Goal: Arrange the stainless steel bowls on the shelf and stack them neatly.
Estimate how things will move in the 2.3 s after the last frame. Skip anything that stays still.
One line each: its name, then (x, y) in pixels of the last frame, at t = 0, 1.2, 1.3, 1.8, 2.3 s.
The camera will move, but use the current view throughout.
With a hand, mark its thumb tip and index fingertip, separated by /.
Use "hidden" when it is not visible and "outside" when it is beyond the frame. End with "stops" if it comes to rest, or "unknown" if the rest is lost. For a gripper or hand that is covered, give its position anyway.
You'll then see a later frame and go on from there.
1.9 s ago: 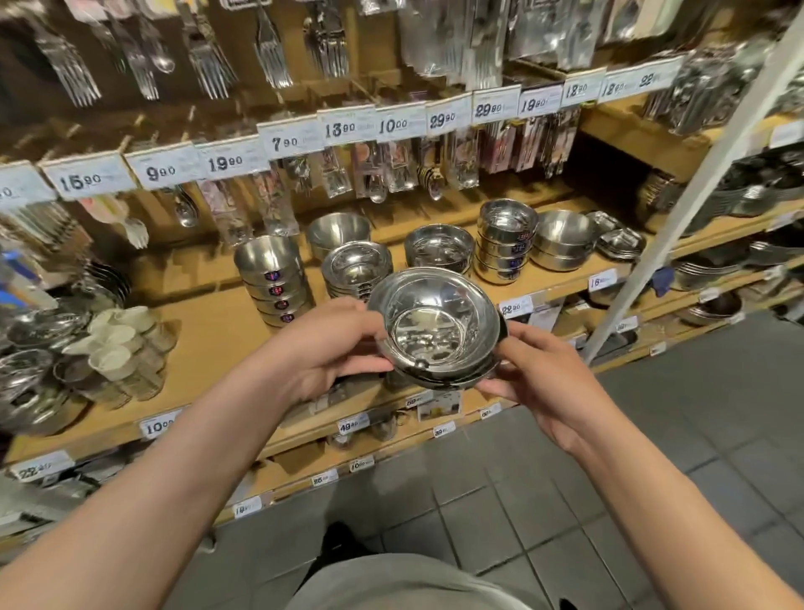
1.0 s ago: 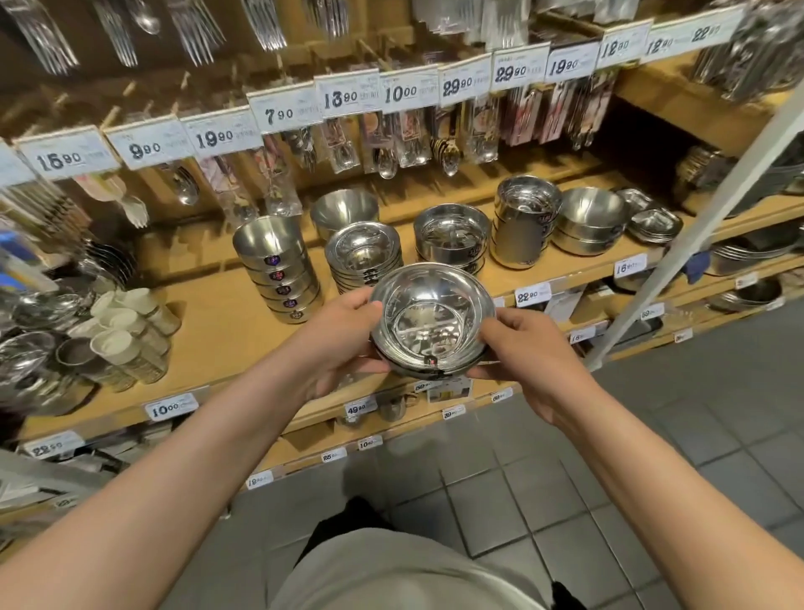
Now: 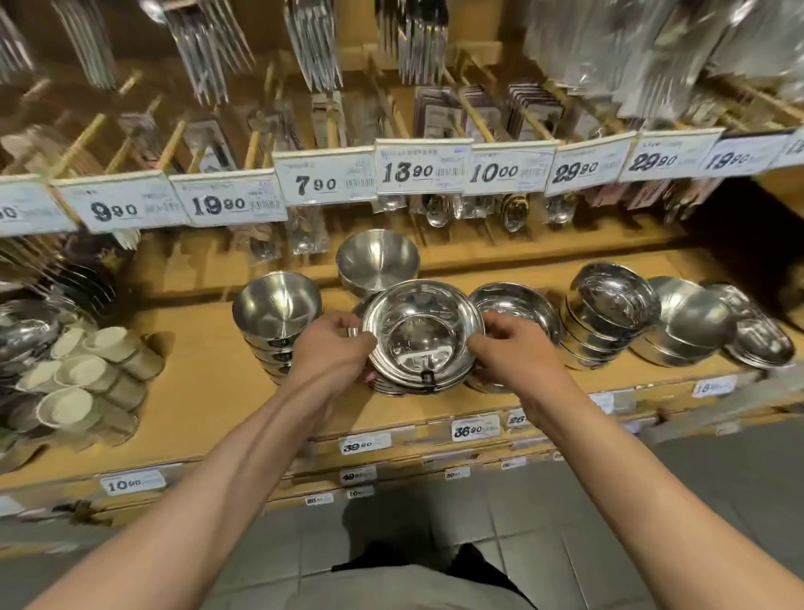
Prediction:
shallow shiny wide-rimmed steel bowl: (422, 335) (392, 317) stops
left hand: (373, 340)/(370, 328) (351, 330)/(343, 310) (349, 334)/(344, 311) (351, 297)/(351, 282) (344, 302)/(348, 289)
right hand: (468, 342)/(454, 325) (428, 329)/(435, 321) (426, 332)/(434, 327) (437, 255)/(441, 262) (407, 275)/(410, 281)

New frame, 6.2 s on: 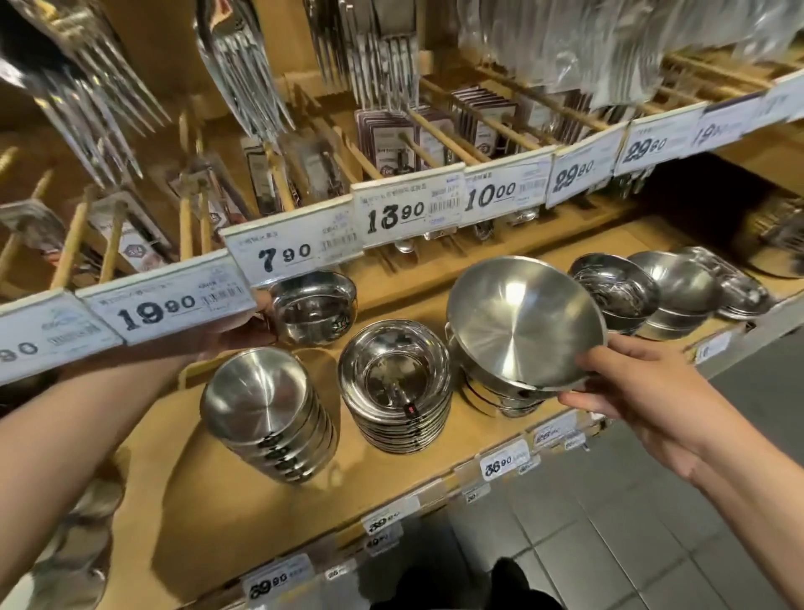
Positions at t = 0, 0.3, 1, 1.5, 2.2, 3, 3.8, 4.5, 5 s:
large brushed steel bowl: (525, 325) (530, 334) (554, 341) (675, 326) (774, 258) (675, 267) (656, 273) (723, 257) (723, 257)
small shiny steel bowl: hidden hidden (351, 295) (475, 304) (645, 278) (668, 267) (655, 284) (645, 251) (624, 250)
right hand: (574, 361)/(556, 352) (578, 373)/(559, 363) (603, 386)/(582, 374) (738, 370)/(713, 358) outside (709, 271)/(714, 269) (701, 275)/(697, 272) (702, 230)/(678, 240) (661, 248)/(658, 251)

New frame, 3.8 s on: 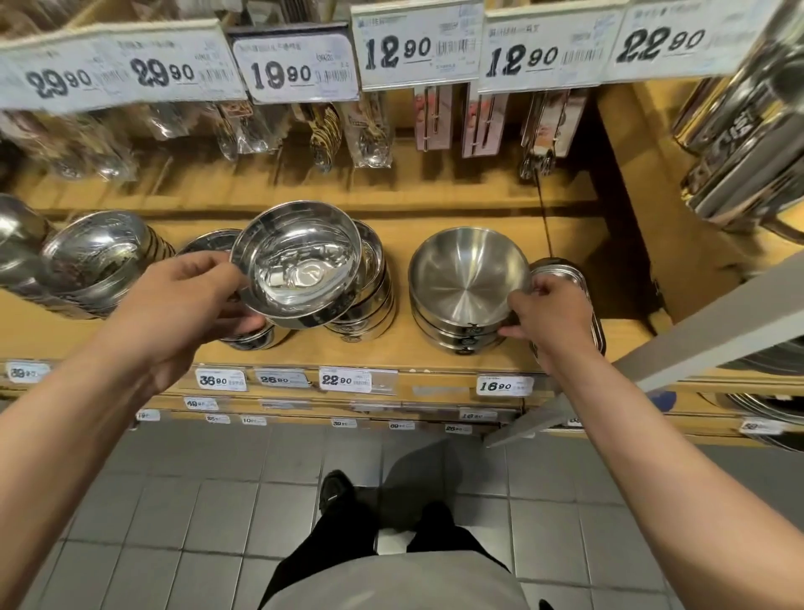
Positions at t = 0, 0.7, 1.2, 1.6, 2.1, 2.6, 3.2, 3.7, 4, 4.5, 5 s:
small shiny steel bowl: (298, 263) (316, 225) (321, 218) (324, 229) (328, 244) stops
left hand: (246, 281)/(263, 275) (268, 226)/(279, 237) (280, 215)/(287, 219) (284, 228)/(283, 233) (293, 240)/(273, 243) (292, 235)/(287, 238) (276, 232)/(274, 231) (231, 244)/(244, 253) (256, 269)/(269, 283) (362, 314)/(373, 331) (296, 368)/(310, 371)
right hand: (510, 298)/(511, 293) (378, 221)/(379, 228) (344, 229)/(364, 235) (358, 238)/(373, 238) (363, 260)/(376, 253) (361, 266)/(374, 257) (375, 259)/(375, 270) (404, 265)/(389, 268) (452, 296)/(443, 293) (540, 338)/(521, 338) (455, 372)/(442, 367)

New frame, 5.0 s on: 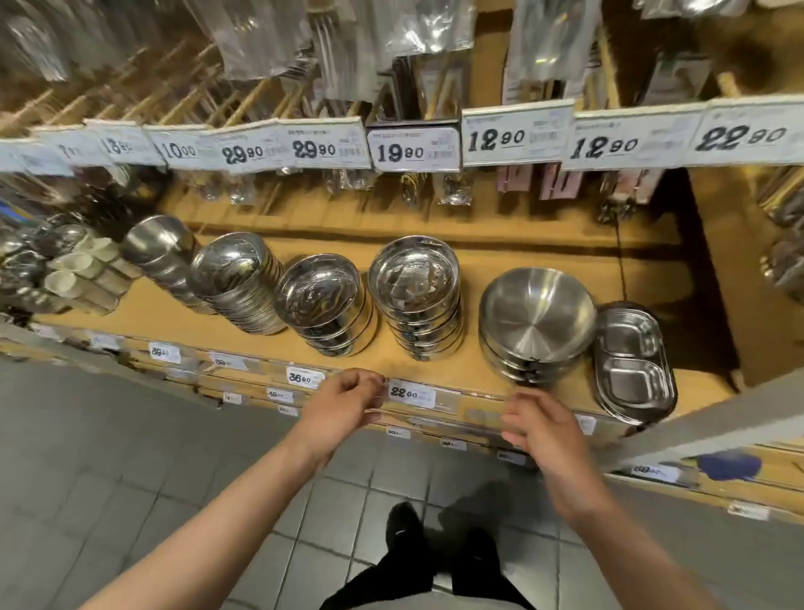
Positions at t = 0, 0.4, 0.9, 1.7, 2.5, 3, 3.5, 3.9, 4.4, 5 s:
stack of three shiny steel bowls: (325, 303) (325, 303) (325, 303) (324, 299) (200, 353) outside (46, 325) (106, 287) (124, 277) (117, 272)
left hand: (375, 379)/(386, 383) (249, 395)/(265, 396) (168, 390)/(181, 391) (276, 290)/(306, 287) (161, 339)/(194, 337) outside/(1, 368) (11, 335)/(24, 318) (75, 301)/(95, 286) (101, 294)/(118, 279) (97, 288)/(95, 284)
right hand: (515, 401)/(503, 395) (409, 386)/(397, 381) (341, 375)/(337, 373) (355, 297)/(358, 283) (221, 345)/(213, 330) outside (64, 316)/(61, 305) (125, 277)/(116, 279) (130, 269)/(143, 265) (138, 273)/(149, 266)

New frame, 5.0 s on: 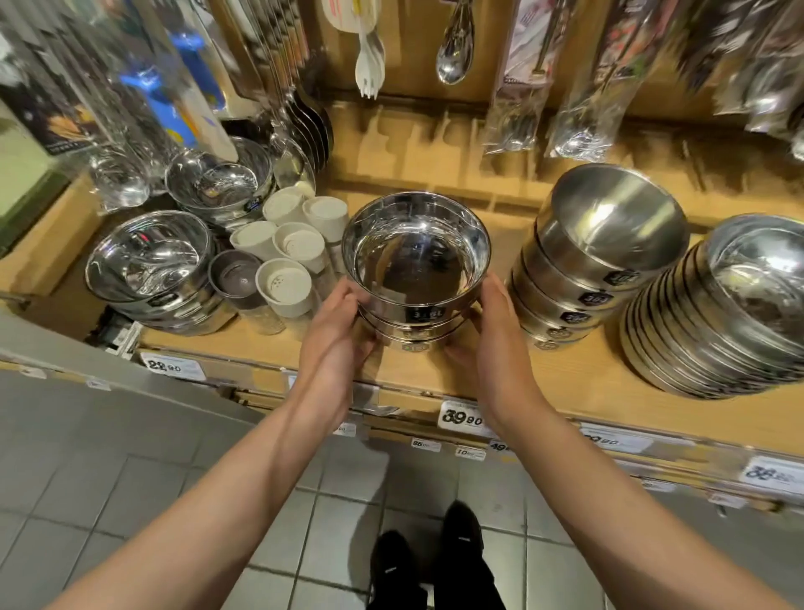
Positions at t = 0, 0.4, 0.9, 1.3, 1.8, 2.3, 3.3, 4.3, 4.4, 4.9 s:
stack of three shiny steel bowls: (416, 268) (415, 253) (410, 237) (402, 230) (399, 243) stops
left hand: (362, 296)/(379, 291) (368, 280)/(384, 272) (373, 271)/(385, 260) (370, 263)/(381, 264) (413, 374)/(435, 361) outside outside outside outside outside
right hand: (481, 275)/(461, 258) (473, 268)/(460, 245) (471, 249)/(459, 225) (463, 245)/(444, 216) (621, 402)/(592, 385) outside outside outside outside outside

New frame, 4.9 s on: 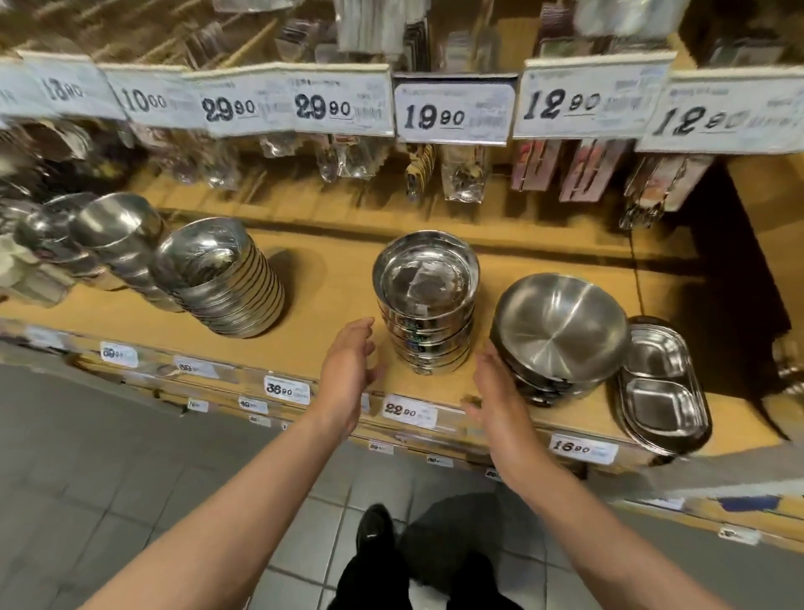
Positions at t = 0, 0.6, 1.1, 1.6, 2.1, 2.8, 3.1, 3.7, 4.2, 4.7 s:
small shiny steel bowl: (426, 275) (418, 273) (329, 222) (312, 221) (303, 218) (297, 214) stops
tall stack of small shiny steel bowls: (430, 330) (425, 329) (350, 277) (332, 279) (323, 276) (318, 270) stops
left hand: (363, 324)/(378, 316) (371, 281)/(398, 279) (304, 240)/(327, 239) (285, 250)/(311, 245) (281, 250)/(306, 244) (281, 259)/(307, 249) (302, 310)/(315, 305) (354, 338)/(369, 344) (129, 407)/(144, 404) outside
right hand: (480, 349)/(486, 324) (462, 313)/(455, 294) (371, 260)/(350, 239) (363, 254)/(357, 242) (352, 246)/(348, 237) (350, 249)/(365, 244) (389, 300)/(392, 286) (520, 392)/(499, 379) (346, 414)/(334, 408) (85, 431)/(89, 428)

